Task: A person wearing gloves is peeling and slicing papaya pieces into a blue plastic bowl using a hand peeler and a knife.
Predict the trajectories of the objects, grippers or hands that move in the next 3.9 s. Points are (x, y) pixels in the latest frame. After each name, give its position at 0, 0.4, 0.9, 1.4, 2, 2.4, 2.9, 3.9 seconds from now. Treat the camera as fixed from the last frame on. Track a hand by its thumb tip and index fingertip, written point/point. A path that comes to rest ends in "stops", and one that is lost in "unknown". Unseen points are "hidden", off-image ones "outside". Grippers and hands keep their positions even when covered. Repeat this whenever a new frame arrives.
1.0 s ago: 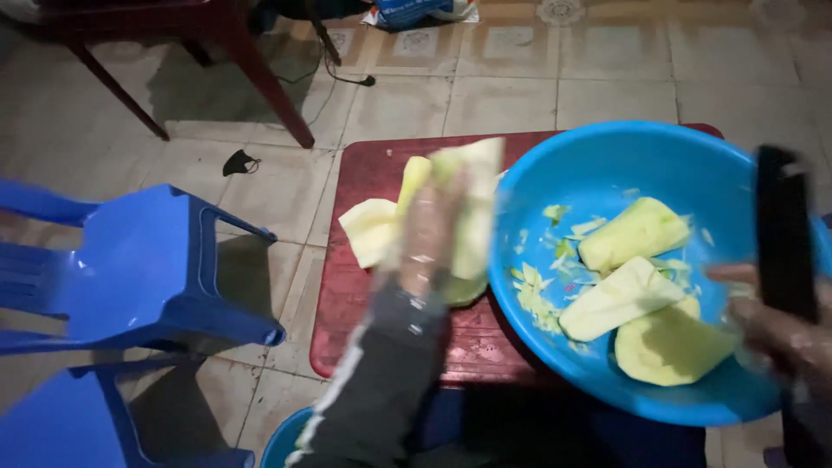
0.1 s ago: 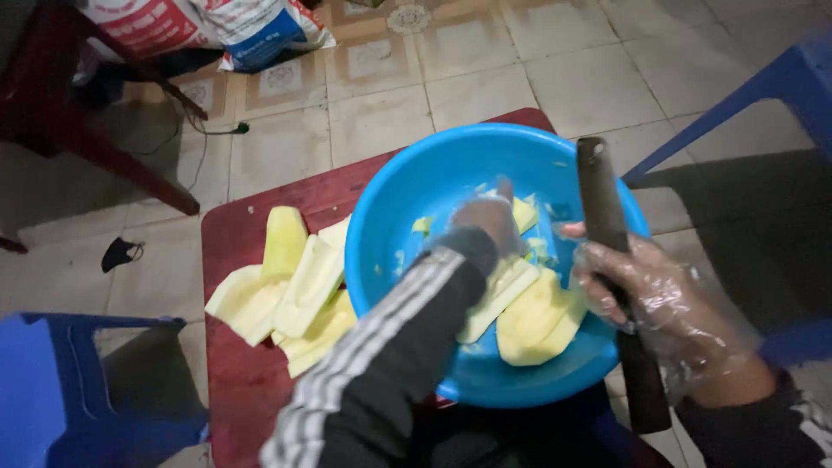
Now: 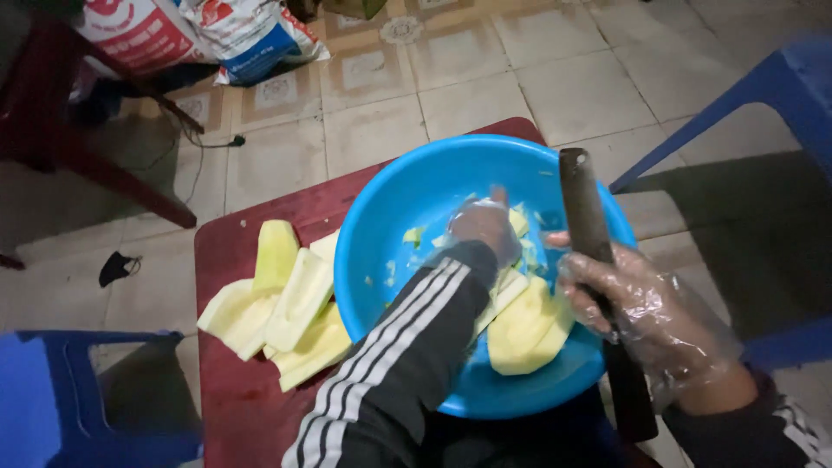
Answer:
large dark-bladed knife: (589, 241) (579, 231) (507, 277) (491, 289) (472, 286) (454, 295) (444, 289) (520, 232)
wide tapered yellow papaya piece: (516, 222) (460, 202) (395, 213) (384, 230) (337, 230) (312, 245) (294, 267) (365, 264)
left hand: (508, 240)/(497, 193) (441, 156)/(467, 151) (325, 179)/(388, 120) (313, 187)/(393, 125) (274, 239)/(319, 140) (269, 274)/(298, 156) (288, 289)/(291, 191) (311, 266)/(344, 178)
right hand: (568, 256)/(547, 236) (574, 249)/(547, 247) (538, 334)/(514, 293) (506, 323)/(488, 308) (504, 322)/(489, 282) (500, 350)/(476, 294) (512, 368)/(469, 327) (497, 284)/(476, 257)

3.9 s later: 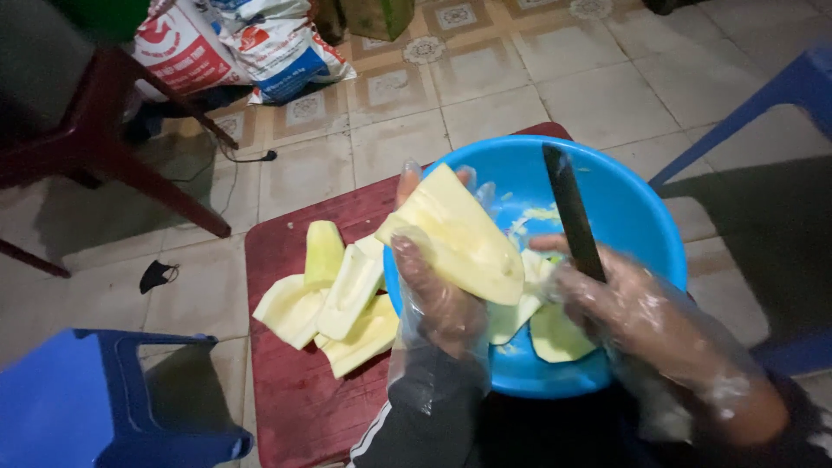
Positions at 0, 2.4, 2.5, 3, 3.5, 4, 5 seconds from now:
large dark-bladed knife: (575, 221) hidden hidden (636, 215) (628, 224) (579, 226) (565, 237)
wide tapered yellow papaya piece: (456, 237) (280, 388) (286, 370) stops
long pale papaya piece: (519, 302) (519, 302) (519, 302) (519, 302) (517, 278) (559, 254) (543, 274)
left hand: (394, 246)/(409, 172) (272, 388)/(260, 375) (244, 396)/(245, 390) (482, 263)/(492, 229) (515, 257)/(522, 229) (502, 204)/(499, 181) (497, 221)/(479, 173)

